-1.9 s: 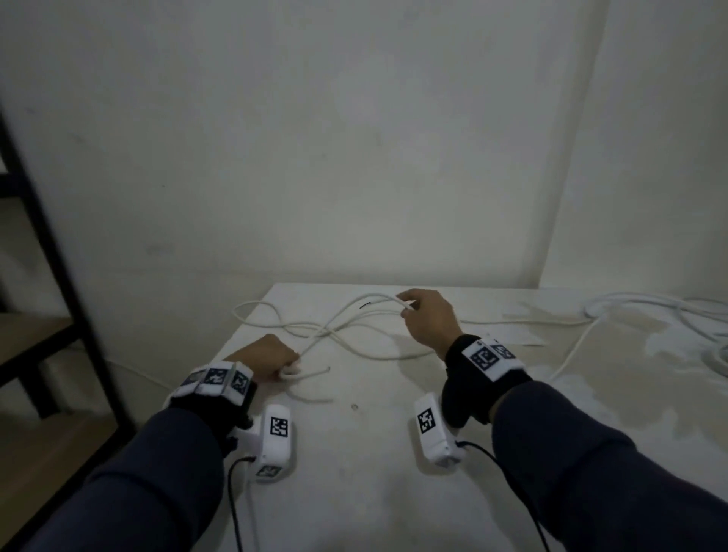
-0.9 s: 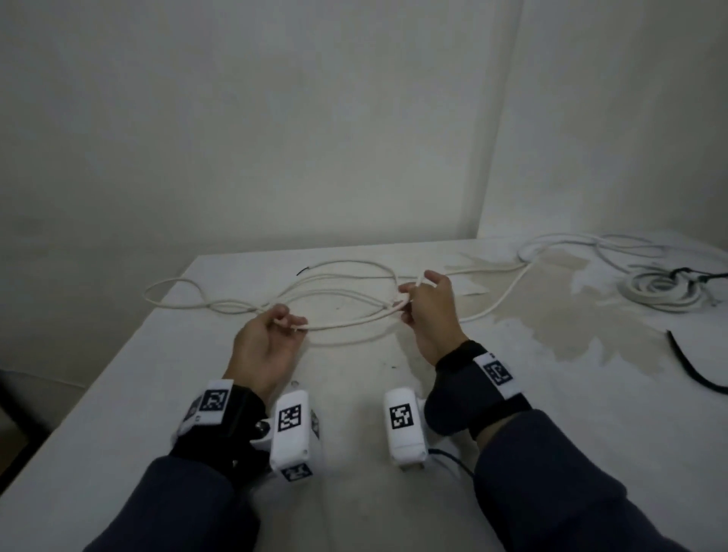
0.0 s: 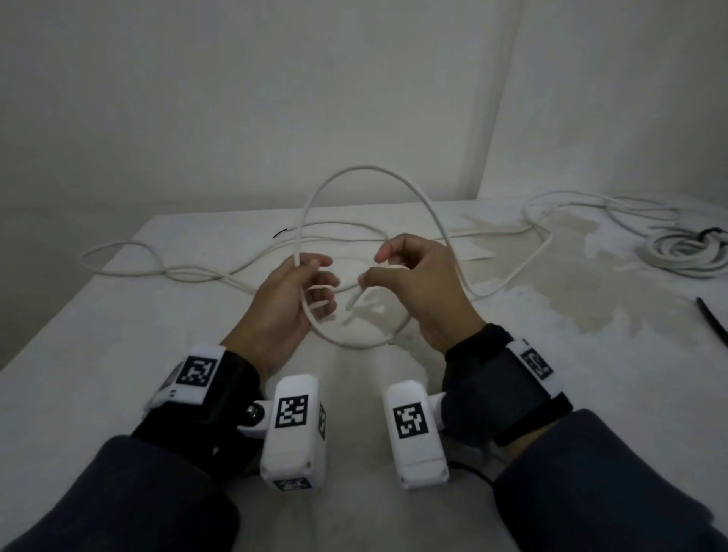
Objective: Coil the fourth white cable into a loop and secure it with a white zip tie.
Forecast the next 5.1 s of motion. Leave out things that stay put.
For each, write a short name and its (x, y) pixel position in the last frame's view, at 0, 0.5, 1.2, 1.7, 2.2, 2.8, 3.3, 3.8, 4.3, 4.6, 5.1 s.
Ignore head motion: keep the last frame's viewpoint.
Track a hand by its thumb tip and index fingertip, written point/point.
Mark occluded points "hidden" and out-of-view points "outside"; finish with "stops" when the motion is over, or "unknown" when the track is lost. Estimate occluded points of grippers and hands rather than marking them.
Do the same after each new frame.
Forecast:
white cable: (370, 256) (381, 262) (370, 258) (374, 270) (357, 284) (339, 301) (352, 280) (378, 276) (358, 272) (354, 270) (359, 326)
left hand: (318, 263)/(331, 264) (341, 272)/(349, 275) (335, 270)/(344, 265) (330, 279)/(341, 276) (355, 303)/(353, 295) (328, 252)/(334, 279) (320, 262)/(333, 267) (368, 304)/(381, 312) (323, 257)/(347, 272) (320, 254)/(348, 262) (338, 264)/(348, 277)
right hand: (359, 281)/(379, 264) (385, 252)/(380, 245) (414, 248)/(398, 240) (414, 249)/(398, 245) (353, 298)/(354, 266) (349, 342)/(312, 299) (374, 273)/(377, 232) (406, 237)/(418, 227) (386, 250)/(387, 251) (377, 249)/(386, 260) (354, 276)/(348, 278)

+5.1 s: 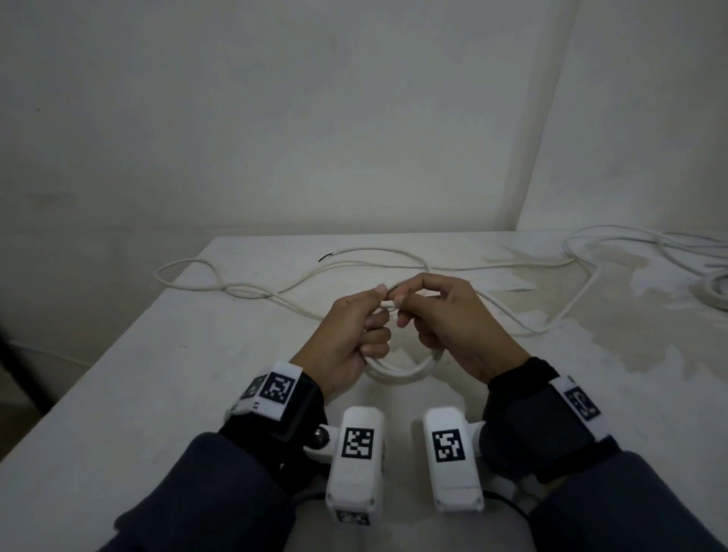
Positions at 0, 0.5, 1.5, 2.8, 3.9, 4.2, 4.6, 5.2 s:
white cable: (402, 347) (399, 328) (405, 320) (387, 331) (407, 333) (406, 328) (395, 302) (401, 251)
left hand: (384, 288)/(393, 301) (364, 289)/(386, 298) (371, 272)/(396, 284) (357, 290)/(378, 305) (393, 300)/(405, 315) (393, 287)/(395, 314) (371, 269)/(384, 289) (432, 316)/(458, 365)
right hand: (398, 300)/(393, 302) (412, 280)/(407, 280) (408, 281)/(421, 298) (393, 304)/(384, 282) (401, 316)/(404, 291) (405, 309)/(422, 270) (414, 271)/(407, 295) (446, 233)/(425, 245)

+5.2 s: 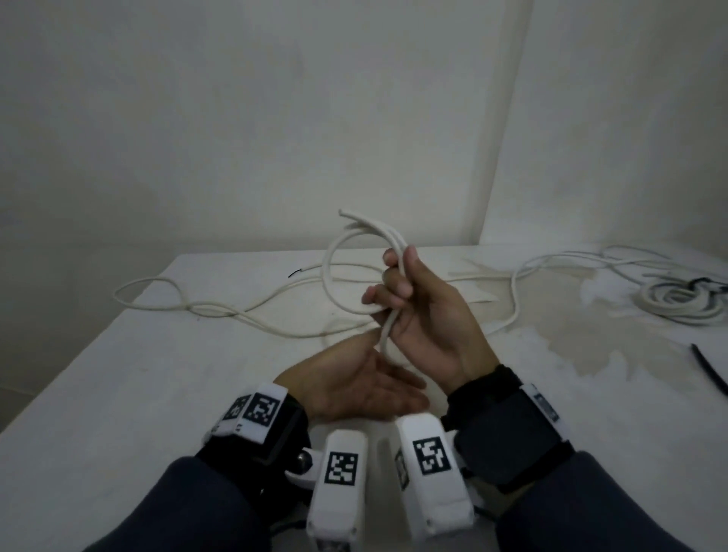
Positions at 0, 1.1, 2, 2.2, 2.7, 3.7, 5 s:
white cable: (364, 267) (379, 302) (394, 221) (396, 236) (380, 244) (370, 233) (386, 202)
left hand: (397, 329)/(424, 376) (352, 278)/(370, 287) (384, 190)/(399, 191) (381, 216)/(397, 204) (379, 168)/(378, 213) (361, 174)/(369, 206) (359, 131)/(364, 184)
right hand: (406, 249)/(386, 261) (399, 278)/(385, 273) (407, 182)/(395, 171) (396, 190)/(390, 202) (372, 217)/(366, 187) (370, 198)/(361, 172) (406, 166)/(399, 169)

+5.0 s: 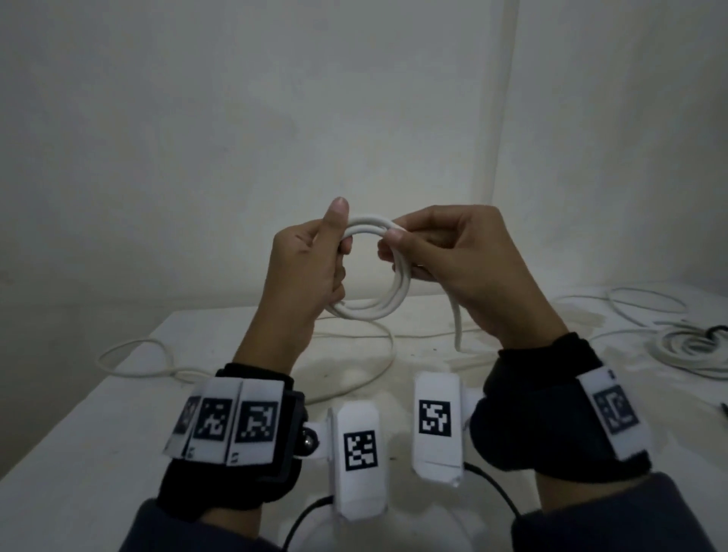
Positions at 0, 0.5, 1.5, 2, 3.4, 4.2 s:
white cable: (371, 269) (368, 259) (386, 238) (395, 243) (366, 272) (375, 276)
left hand: (340, 200)/(347, 251) (326, 185)/(341, 240) (387, 290)/(393, 280) (328, 239)/(336, 230) (323, 246)/(351, 230) (355, 260)/(353, 227)
right hand: (389, 233)/(382, 235) (405, 237)/(383, 231) (429, 199)/(415, 192) (438, 216)/(427, 209) (399, 233)/(386, 227) (409, 239)/(395, 234)

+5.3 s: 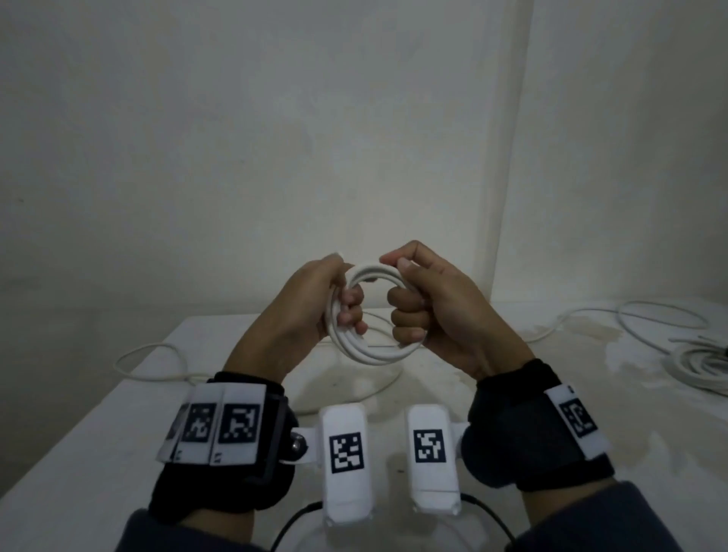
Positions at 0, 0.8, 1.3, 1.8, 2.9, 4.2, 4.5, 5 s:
white cable: (373, 314) (346, 304) (360, 274) (396, 279) (405, 250) (365, 285) (358, 336) (345, 292)
left hand: (353, 268)/(372, 286) (370, 243)/(343, 289) (336, 192)/(337, 253) (361, 214)/(381, 255) (332, 239)/(332, 231) (377, 235)/(377, 226) (404, 295)/(405, 292) (370, 249)/(370, 246)
right hand: (397, 262)/(389, 269) (377, 259)/(389, 272) (396, 233)/(373, 243) (427, 217)/(433, 268) (458, 213)/(448, 253) (392, 242)/(373, 245) (399, 242)/(390, 248) (400, 239)/(401, 268)

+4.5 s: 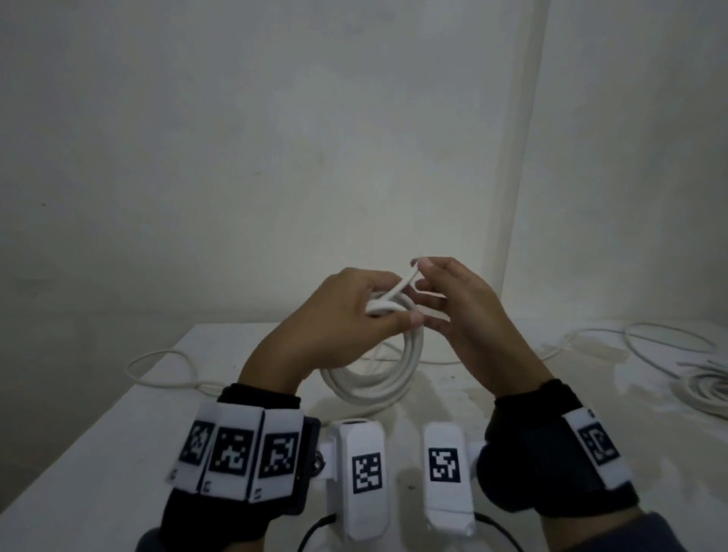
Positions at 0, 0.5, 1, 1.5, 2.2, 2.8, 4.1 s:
white cable: (375, 351) (365, 307) (368, 285) (393, 299) (466, 262) (431, 266) (394, 316)
left hand: (423, 311)/(423, 309) (392, 266)/(391, 263) (355, 225)/(363, 244) (377, 237)/(381, 268) (431, 311)/(441, 399) (361, 269)/(377, 274) (370, 253)/(381, 280)
right hand: (418, 260)/(407, 265) (421, 257)/(421, 285) (407, 264)/(414, 268) (420, 271)/(390, 256) (521, 236)/(488, 251) (490, 240)/(466, 254) (413, 256)/(411, 276)

